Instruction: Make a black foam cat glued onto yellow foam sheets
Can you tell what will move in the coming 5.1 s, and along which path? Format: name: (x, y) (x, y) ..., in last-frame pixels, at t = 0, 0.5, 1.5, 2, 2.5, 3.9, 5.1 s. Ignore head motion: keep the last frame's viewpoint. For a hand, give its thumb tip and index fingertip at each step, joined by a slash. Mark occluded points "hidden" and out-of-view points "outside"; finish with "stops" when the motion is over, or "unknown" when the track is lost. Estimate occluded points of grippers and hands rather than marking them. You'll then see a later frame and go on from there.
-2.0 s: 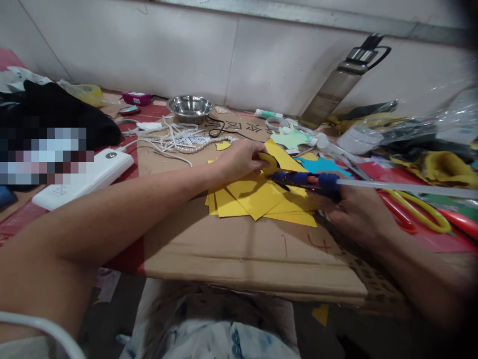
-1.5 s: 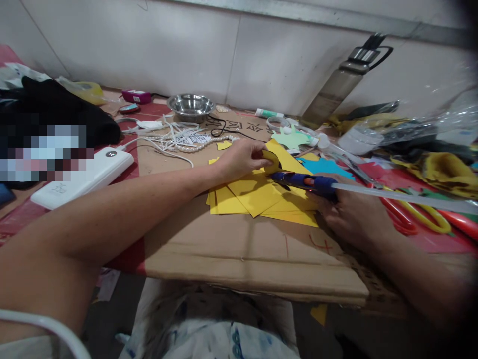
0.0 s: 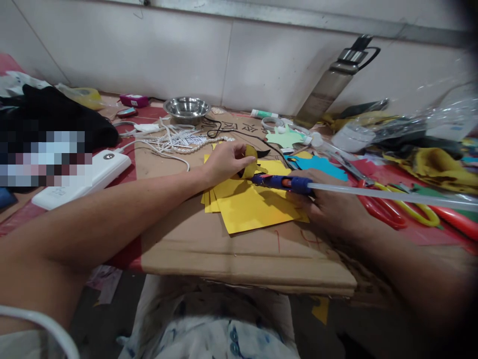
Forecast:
left hand: (255, 159)/(242, 165) (257, 160)/(245, 166) (256, 159)/(243, 166) (257, 159)/(244, 166) (257, 159)/(243, 166) (257, 165)/(247, 175) (259, 165)/(247, 176)
right hand: (289, 189)/(282, 183) (287, 189)/(279, 182) (286, 188)/(279, 185) (293, 189)/(286, 184) (297, 190)/(292, 188) (291, 192)/(286, 189) (293, 195)/(285, 193)

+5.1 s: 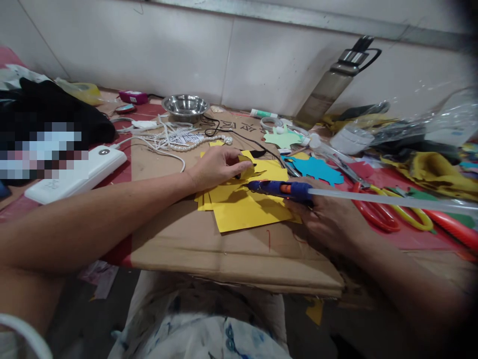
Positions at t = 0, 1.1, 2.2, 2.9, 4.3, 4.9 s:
right hand: (286, 196)/(279, 193) (283, 196)/(282, 196) (290, 196)/(288, 194) (290, 196)/(286, 195) (291, 200)/(291, 202) (291, 201)/(289, 198)

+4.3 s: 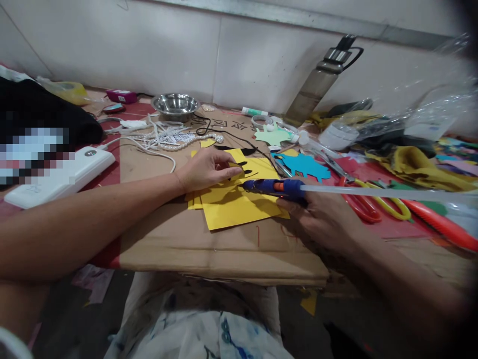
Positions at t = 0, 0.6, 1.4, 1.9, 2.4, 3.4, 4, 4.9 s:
left hand: (243, 172)/(236, 176) (243, 172)/(235, 177) (243, 172)/(234, 178) (242, 177)/(236, 180) (241, 190)/(237, 190) (241, 173)/(239, 176) (240, 174)/(239, 176) (242, 175)/(235, 179)
right hand: (279, 196)/(280, 198) (279, 197)/(277, 194) (279, 195)/(283, 200) (286, 199)/(288, 201) (286, 201)/(281, 198) (284, 198)/(286, 198) (277, 197)/(277, 198) (272, 197)/(268, 199)

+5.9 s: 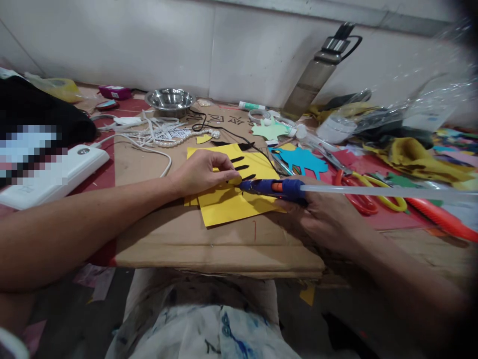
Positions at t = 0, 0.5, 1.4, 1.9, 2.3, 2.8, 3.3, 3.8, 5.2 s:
blue hot glue gun: (273, 187) (276, 188) (273, 190) (276, 195) (278, 193) (279, 193) (278, 195) (279, 196) (270, 196)
left hand: (240, 175)/(232, 178) (241, 176)/(232, 181) (241, 178)/(232, 181) (239, 181)/(232, 184) (241, 180)/(232, 183) (241, 179)/(232, 183) (239, 181)/(233, 184) stops
right hand: (278, 196)/(276, 194) (280, 195)/(284, 199) (275, 198)/(278, 197) (279, 200)/(275, 200) (282, 198)/(280, 203) (284, 198)/(279, 199) (281, 202)/(281, 204) (281, 200)/(279, 202) (274, 201)/(267, 201)

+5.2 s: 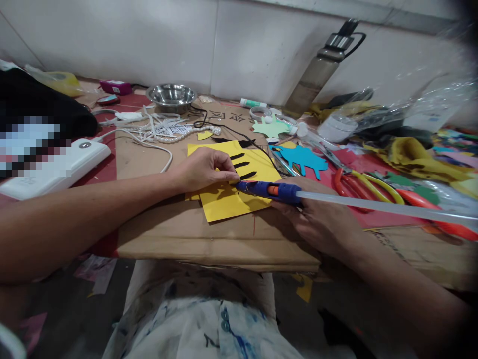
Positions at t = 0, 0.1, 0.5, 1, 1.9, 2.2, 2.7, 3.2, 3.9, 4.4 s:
blue hot glue gun: (270, 191) (270, 192) (276, 195) (281, 194) (277, 197) (274, 195) (277, 196) (282, 199) stops
left hand: (238, 179)/(231, 179) (238, 178)/(232, 179) (240, 178)/(233, 179) (239, 178)/(232, 180) (239, 183)/(234, 182) (235, 187)/(233, 183) (237, 183)/(230, 182) (236, 187)/(233, 185) (235, 190)/(237, 186) (234, 186)/(241, 182)
right hand: (274, 196)/(267, 197) (273, 196)/(267, 197) (279, 200)/(273, 200) (283, 200)/(282, 204) (280, 203)/(275, 203) (277, 201)/(272, 202) (278, 202)/(274, 202) (284, 204)/(279, 205) (284, 207)/(276, 205) (282, 205)/(279, 210)

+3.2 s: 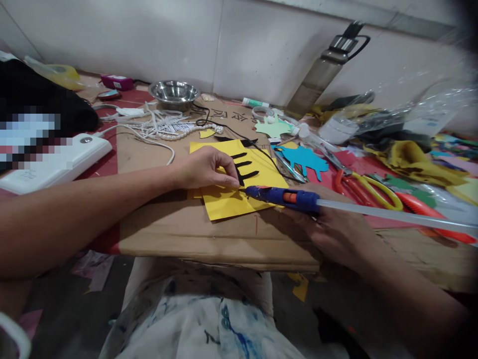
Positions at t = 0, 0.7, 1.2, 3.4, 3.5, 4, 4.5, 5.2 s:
blue hot glue gun: (285, 198) (285, 200) (283, 201) (281, 205) (283, 205) (278, 203) (287, 206) (276, 205)
right hand: (287, 204)/(282, 205) (286, 206)/(278, 205) (285, 205)/(281, 210) (286, 211)/(274, 212) (287, 210)/(276, 212) (278, 210)/(272, 208) (286, 213)/(280, 212) (279, 210)/(271, 210)

